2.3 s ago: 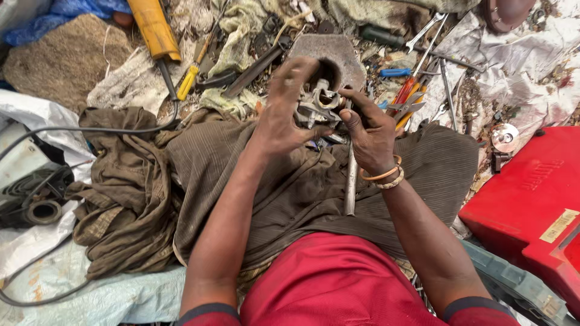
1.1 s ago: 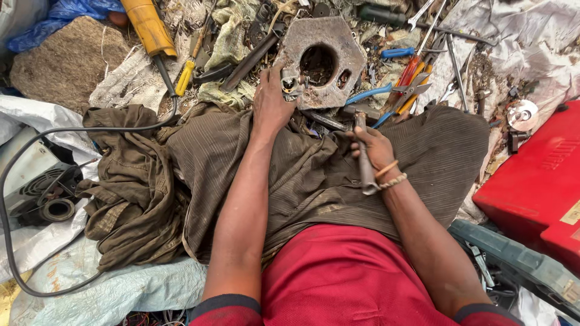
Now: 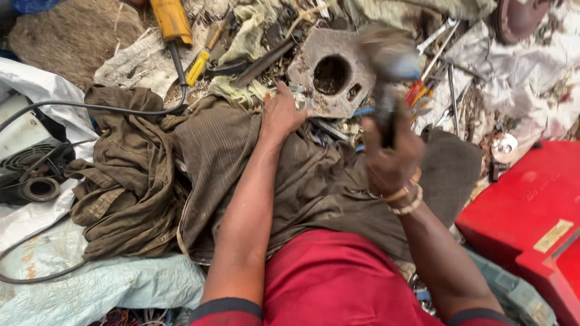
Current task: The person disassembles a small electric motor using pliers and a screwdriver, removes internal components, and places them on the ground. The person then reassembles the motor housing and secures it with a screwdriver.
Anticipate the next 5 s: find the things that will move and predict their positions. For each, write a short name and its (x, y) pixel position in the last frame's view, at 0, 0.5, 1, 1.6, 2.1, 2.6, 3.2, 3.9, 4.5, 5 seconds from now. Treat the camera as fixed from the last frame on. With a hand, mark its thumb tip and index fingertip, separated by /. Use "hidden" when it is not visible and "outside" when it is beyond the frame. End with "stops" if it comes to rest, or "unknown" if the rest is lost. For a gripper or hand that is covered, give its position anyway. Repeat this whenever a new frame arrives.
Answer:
small grey cast-metal motor housing: (298, 98) (296, 97) (294, 100) (297, 95) (315, 109) (319, 110) (320, 103) (293, 90) (289, 96) (292, 98)
steel hammer with metal handle: (388, 95) (395, 90) (369, 105) (359, 139) (354, 161) (354, 161) (354, 161) (349, 143) (343, 109) (333, 111)
left hand: (309, 109)/(278, 85) (309, 111)/(279, 85) (302, 107)/(278, 77) (306, 106)/(281, 81) (324, 127)/(306, 84) (330, 120)/(317, 94) (332, 118)/(320, 84) (308, 97)/(284, 72) (289, 112)/(278, 88) (296, 114)/(278, 88)
right hand: (368, 129)/(393, 103) (378, 118)/(395, 101) (359, 130)/(372, 113) (356, 133)/(352, 137) (335, 100)/(339, 106) (337, 109)/(339, 107) (335, 110)/(342, 100) (334, 137)/(355, 123) (334, 133)/(350, 101) (329, 134)/(345, 104)

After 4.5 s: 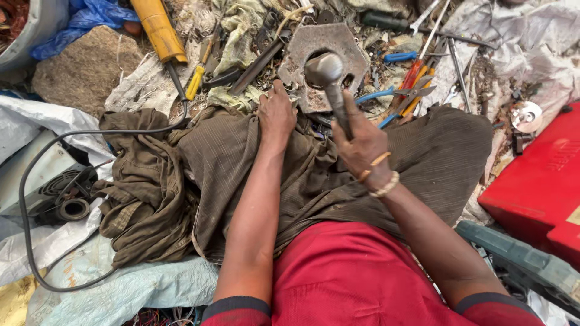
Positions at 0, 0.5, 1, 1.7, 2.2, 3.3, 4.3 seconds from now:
small grey cast-metal motor housing: (290, 94) (292, 96) (293, 96) (310, 100) (309, 101) (299, 106) (283, 95)
steel hammer with metal handle: (335, 100) (327, 103) (321, 101) (359, 153) stops
blue-handled screwdriver: (409, 56) (409, 56) (409, 56) (409, 56) (409, 56) (409, 56) (348, 121)
left hand: (292, 110)/(277, 88) (299, 111)/(278, 89) (300, 108)/(276, 85) (326, 122)/(312, 81) (312, 105)/(317, 99) (300, 103)/(300, 90) (269, 70)/(284, 63)
right hand: (333, 125)/(345, 91) (330, 126)/(342, 94) (324, 125)/(331, 95) (329, 107)/(333, 86) (330, 111)/(327, 92) (352, 91)/(362, 75) (342, 122)/(344, 106)

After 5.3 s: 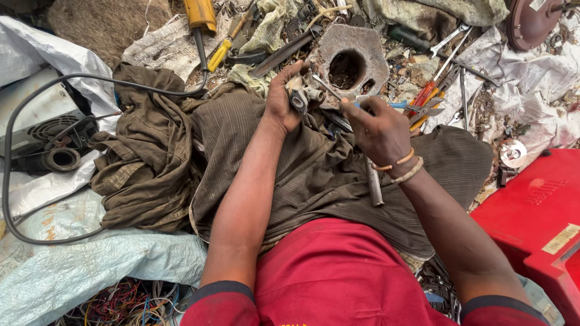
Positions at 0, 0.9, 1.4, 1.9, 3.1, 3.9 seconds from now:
blue-handled screwdriver: (343, 98) (333, 105) (342, 106) (327, 108) (322, 106) (337, 103)
left hand: (297, 62)/(310, 64) (294, 67)/(311, 66) (298, 71)/(313, 71) (291, 69)/(308, 67) (285, 68)/(300, 62) (292, 70)/(311, 67)
right hand: (352, 116)/(342, 101) (332, 119)/(334, 101) (343, 113)/(338, 98) (327, 118)/(328, 100) (323, 119)/(318, 94) (335, 120)/(335, 98)

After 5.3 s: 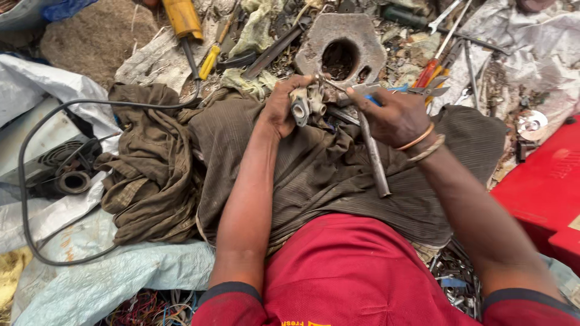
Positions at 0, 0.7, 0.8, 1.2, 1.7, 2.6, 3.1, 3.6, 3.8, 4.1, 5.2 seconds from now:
small grey cast-metal motor housing: (308, 102) (337, 105) (341, 110) (333, 146) (352, 167) (370, 125) (291, 147) (292, 142) (294, 140) (297, 141) (344, 136)
blue-handled screwdriver: (355, 94) (368, 114) (372, 121) (458, 131) (414, 156) (402, 141) (386, 103) stops
left hand: (307, 77)/(321, 77) (358, 110)/(341, 85) (363, 121)/(346, 93) (349, 159)/(333, 126) (358, 157)/(359, 142) (363, 105)/(372, 100) (278, 128)/(284, 124) (276, 124)/(286, 121) (276, 122)/(287, 119) (279, 124)/(289, 118) (320, 126)/(318, 124)
right hand: (365, 108)/(344, 89) (364, 132)/(375, 112) (372, 135)/(380, 118) (442, 148)/(443, 130) (407, 157)/(404, 144) (406, 123)/(392, 121) (359, 145)/(362, 141) (351, 152)/(348, 151) (374, 144)/(362, 138) (389, 138)/(372, 129) (333, 160)/(365, 118)

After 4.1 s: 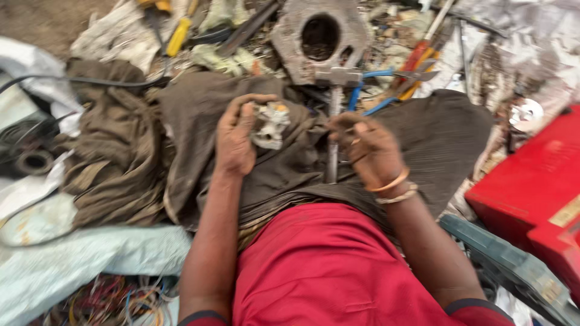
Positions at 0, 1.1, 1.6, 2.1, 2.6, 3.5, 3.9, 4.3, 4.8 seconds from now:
small grey cast-metal motor housing: (270, 125) (316, 121) (331, 122) (336, 121) (335, 116) (299, 64) (323, 65) (334, 77) (333, 71)
steel hammer with metal handle: (334, 113) (334, 113) (334, 113) (334, 113) (334, 113) (331, 118) (358, 122) (460, 113) (381, 120)
left hand: (249, 106)/(262, 100) (290, 110)/(290, 108) (316, 111)/(315, 108) (317, 122)/(321, 93) (341, 152)/(334, 90) (302, 84)/(291, 42) (326, 86)/(316, 46) (341, 91)/(345, 52) (337, 91)/(329, 51)
right hand: (368, 124)/(351, 114) (306, 146)/(339, 102) (314, 146)/(356, 107) (324, 135)/(369, 119) (322, 141)/(362, 110) (322, 119)/(327, 111) (351, 119)/(355, 104) (414, 135)/(436, 117) (373, 115)/(374, 108)

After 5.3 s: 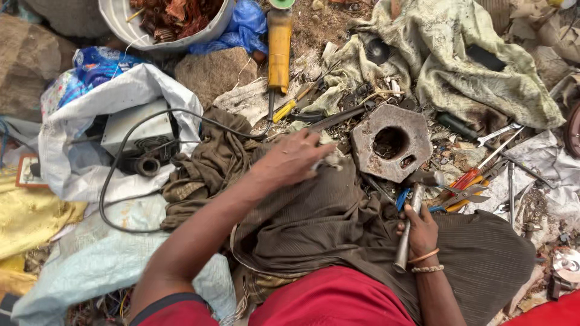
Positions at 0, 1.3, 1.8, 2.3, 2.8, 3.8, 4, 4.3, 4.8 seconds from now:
steel hammer with metal handle: (412, 213) (410, 211) (417, 217) (429, 212) (411, 217) (416, 223) stops
left hand: (310, 170)/(330, 144) (322, 168)/(316, 140) (336, 277)/(334, 255) (327, 274)/(328, 266) (326, 292)/(326, 279) (362, 182)/(347, 173) (363, 184)/(349, 176) stops
right hand: (407, 207)/(408, 202) (402, 202)/(405, 198) (404, 234)/(420, 215) (427, 233)/(436, 220) (384, 242)/(386, 228) (417, 170)/(419, 159) (415, 106)/(409, 100) (430, 96)/(431, 85) (419, 95)/(422, 90)

